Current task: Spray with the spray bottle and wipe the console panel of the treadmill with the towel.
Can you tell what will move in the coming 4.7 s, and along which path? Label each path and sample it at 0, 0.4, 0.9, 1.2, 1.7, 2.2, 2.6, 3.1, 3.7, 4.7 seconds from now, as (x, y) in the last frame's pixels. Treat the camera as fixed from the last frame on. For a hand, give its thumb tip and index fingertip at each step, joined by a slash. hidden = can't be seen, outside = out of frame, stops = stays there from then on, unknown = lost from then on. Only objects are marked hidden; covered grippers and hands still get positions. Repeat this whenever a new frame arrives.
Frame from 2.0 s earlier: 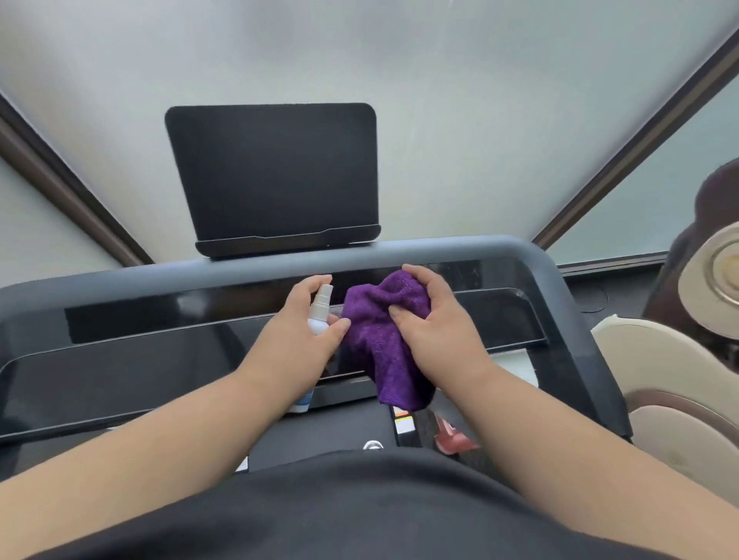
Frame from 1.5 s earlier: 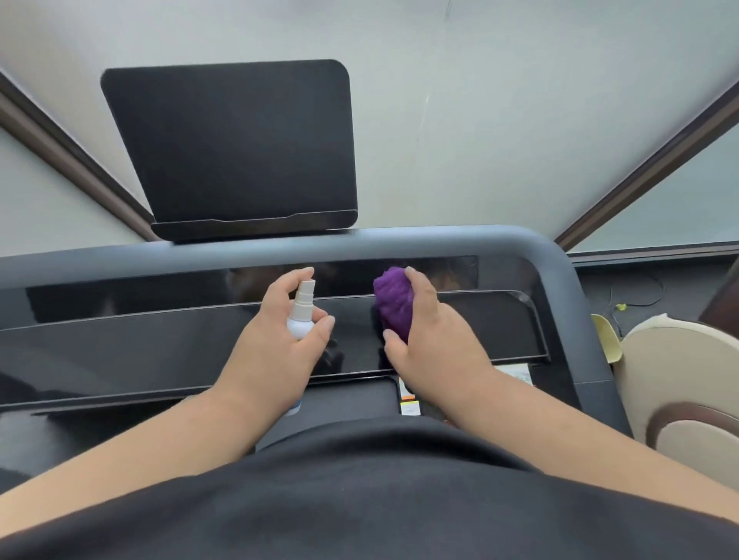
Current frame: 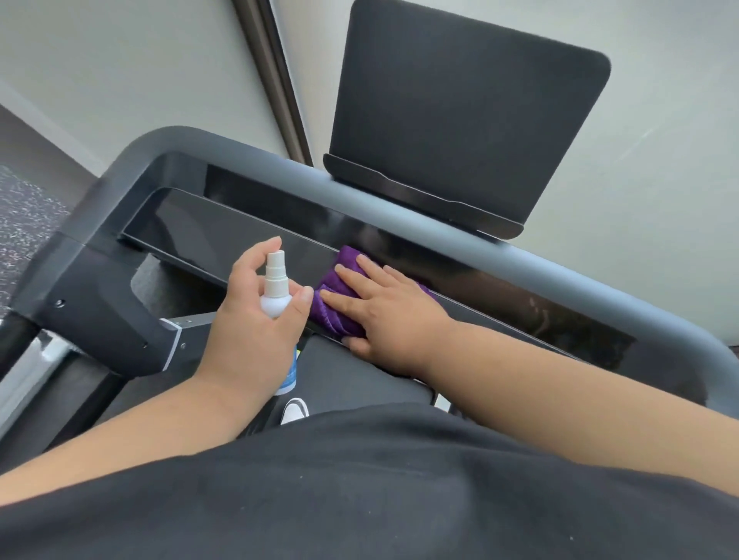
small white spray bottle: (276, 305) (218, 307) (186, 307) (102, 284) (31, 248) (8, 264) (1, 260) outside outside outside
purple towel: (350, 292) (356, 307) (322, 290) (287, 278) (243, 256) (203, 234) (232, 246) (189, 246) (167, 234) (171, 206)
left hand: (308, 289)/(286, 242) (253, 288)/(215, 240) (226, 289)/(181, 243) (141, 265)/(91, 220) (79, 235)/(12, 185) (60, 252)/outside (51, 249)/outside (35, 249)/outside (19, 255)/outside (25, 243)/outside
right hand: (348, 340)/(327, 290) (358, 353)/(343, 302) (321, 342)/(305, 281) (278, 328)/(274, 269) (244, 286)/(237, 253) (177, 263)/(196, 240) (197, 281)/(228, 240) (164, 289)/(180, 234) (144, 266)/(159, 219) (153, 226)/(173, 188)

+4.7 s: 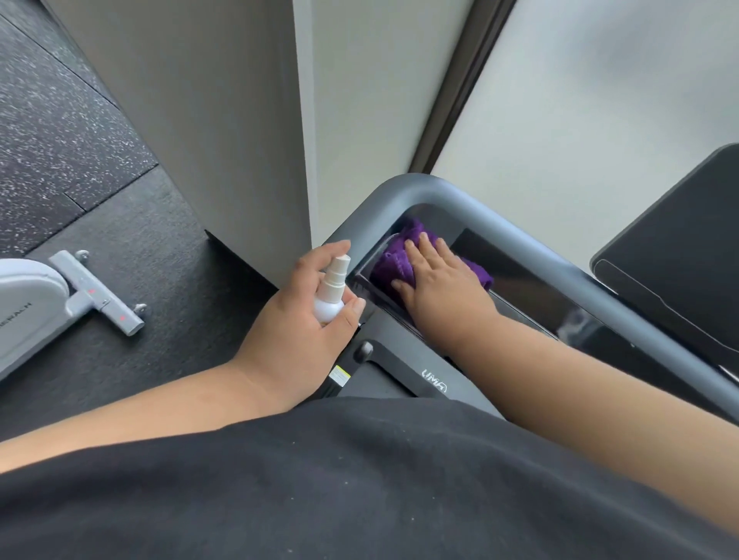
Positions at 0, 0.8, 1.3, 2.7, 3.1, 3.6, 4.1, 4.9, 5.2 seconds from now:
small white spray bottle: (328, 308) (377, 322) (397, 328) (465, 360) (516, 394) (631, 480) outside outside outside
purple towel: (416, 259) (456, 296) (447, 313) (595, 399) (551, 376) (629, 426) outside outside outside
left hand: (360, 301)/(353, 247) (401, 322)/(421, 276) (421, 332)/(444, 283) (477, 367)/(526, 330) (526, 401)/(585, 366) (634, 480)/(722, 466) outside outside outside
right hand: (397, 276)/(414, 238) (430, 318)/(456, 277) (416, 342)/(436, 297) (578, 407)/(616, 392) (522, 386)/(558, 352) (590, 428)/(637, 401) outside outside (726, 559)/outside

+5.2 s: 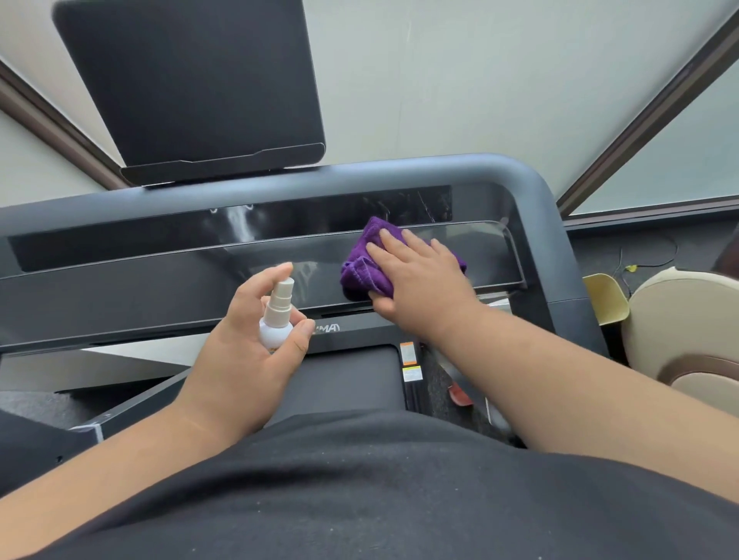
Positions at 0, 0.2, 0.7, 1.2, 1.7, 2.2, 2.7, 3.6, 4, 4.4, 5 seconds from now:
small white spray bottle: (274, 334) (268, 335) (209, 350) (69, 400) outside outside outside outside (71, 296) (209, 276) (384, 250)
purple towel: (383, 260) (422, 248) (352, 265) (251, 276) (118, 294) outside (49, 296) (39, 375) (120, 378) (229, 367) (353, 358)
left hand: (310, 327)/(297, 268) (305, 328)/(288, 271) (247, 335)/(216, 281) (124, 375)/(60, 330) outside outside outside outside (87, 293)/(74, 257) (225, 272)/(222, 236) (395, 260)/(399, 223)
right hand: (373, 296)/(371, 245) (420, 279)/(410, 233) (338, 301)/(335, 248) (220, 325)/(241, 258) (98, 338)/(101, 275) (16, 339)/outside (38, 341)/(26, 286) (50, 393)/(28, 357) (124, 403)/(124, 362) (236, 392)/(230, 341) (365, 381)/(339, 329)

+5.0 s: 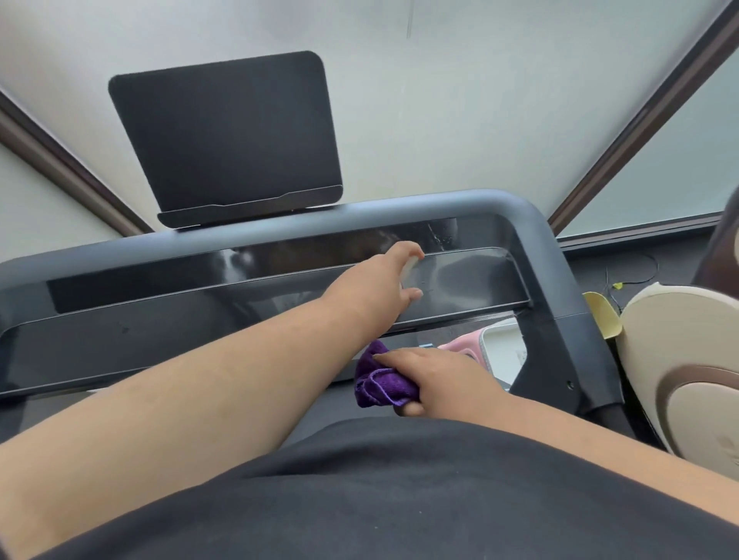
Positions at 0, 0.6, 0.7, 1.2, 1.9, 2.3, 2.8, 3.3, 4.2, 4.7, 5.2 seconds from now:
small white spray bottle: (405, 277) (330, 337) (322, 344) (316, 350) (330, 359) (336, 365) (335, 368) (287, 392) (111, 403) outside outside
purple towel: (383, 379) (433, 261) (411, 277) (424, 273) (416, 273) (414, 279) (456, 269) (348, 295) (247, 305) (185, 324) (89, 344)
left hand: (416, 285)/(418, 252) (355, 331)/(346, 285) (349, 338)/(335, 290) (343, 351)/(336, 300) (348, 358)/(348, 311) (356, 362)/(358, 315) (355, 369)/(356, 320) (309, 387)/(304, 337) (152, 395)/(120, 343) (45, 418)/outside outside
right hand: (397, 400)/(369, 352) (426, 278)/(429, 237) (386, 302)/(387, 262) (408, 300)/(409, 255) (398, 298)/(399, 260) (387, 308)/(391, 265) (444, 294)/(437, 256) (320, 334)/(313, 287) (230, 336)/(218, 304) (161, 336)/(178, 314) (69, 400)/(77, 330)

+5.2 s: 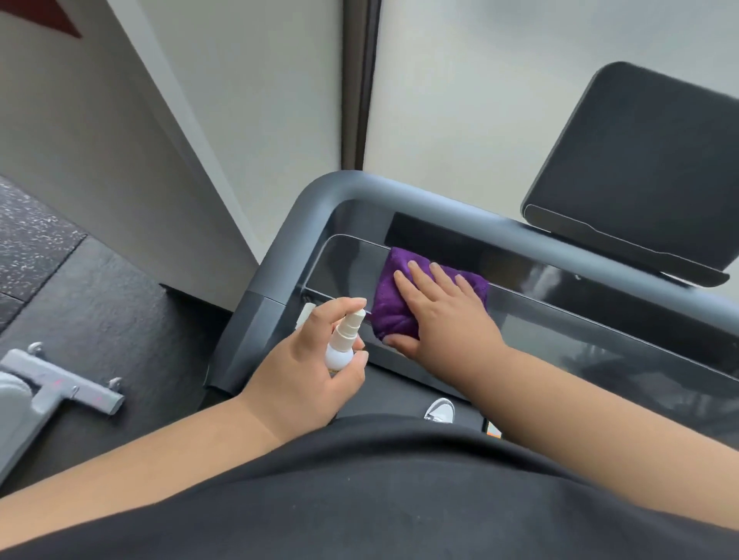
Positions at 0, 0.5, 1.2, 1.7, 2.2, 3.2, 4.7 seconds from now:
small white spray bottle: (338, 357) (328, 356) (302, 362) (282, 371) (291, 388) (490, 381) outside
purple towel: (416, 294) (400, 276) (370, 296) (348, 289) (348, 294) (542, 336) outside
left hand: (362, 358)/(364, 301) (352, 355)/(347, 298) (331, 357)/(315, 302) (314, 365)/(294, 309) (323, 379)/(308, 322) (499, 389)/(552, 346) outside
right hand: (384, 338)/(399, 271) (365, 304)/(380, 255) (347, 327)/(349, 277) (321, 318)/(324, 269) (318, 332)/(316, 279) (523, 331)/(540, 296) (738, 459)/outside

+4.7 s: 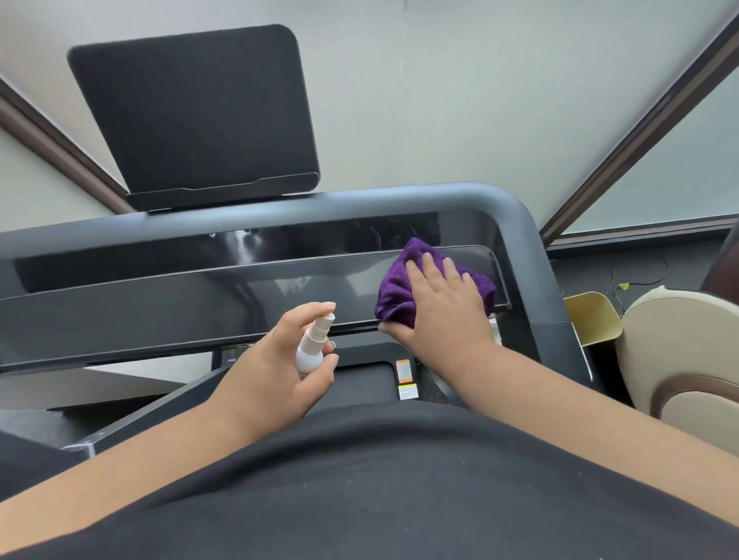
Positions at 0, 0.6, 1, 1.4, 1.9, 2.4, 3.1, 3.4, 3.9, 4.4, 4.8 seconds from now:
small white spray bottle: (308, 359) (175, 395) outside outside outside outside outside outside outside outside outside
purple towel: (423, 284) (283, 315) (137, 313) (42, 375) outside outside outside outside outside outside outside
left hand: (333, 362)/(337, 309) (212, 392)/(191, 336) (59, 417)/outside outside outside outside outside outside outside/(7, 225) outside outside
right hand: (380, 320)/(412, 260) (275, 357)/(255, 300) (155, 346)/(130, 286) (69, 400)/(21, 359) outside outside outside outside outside outside outside

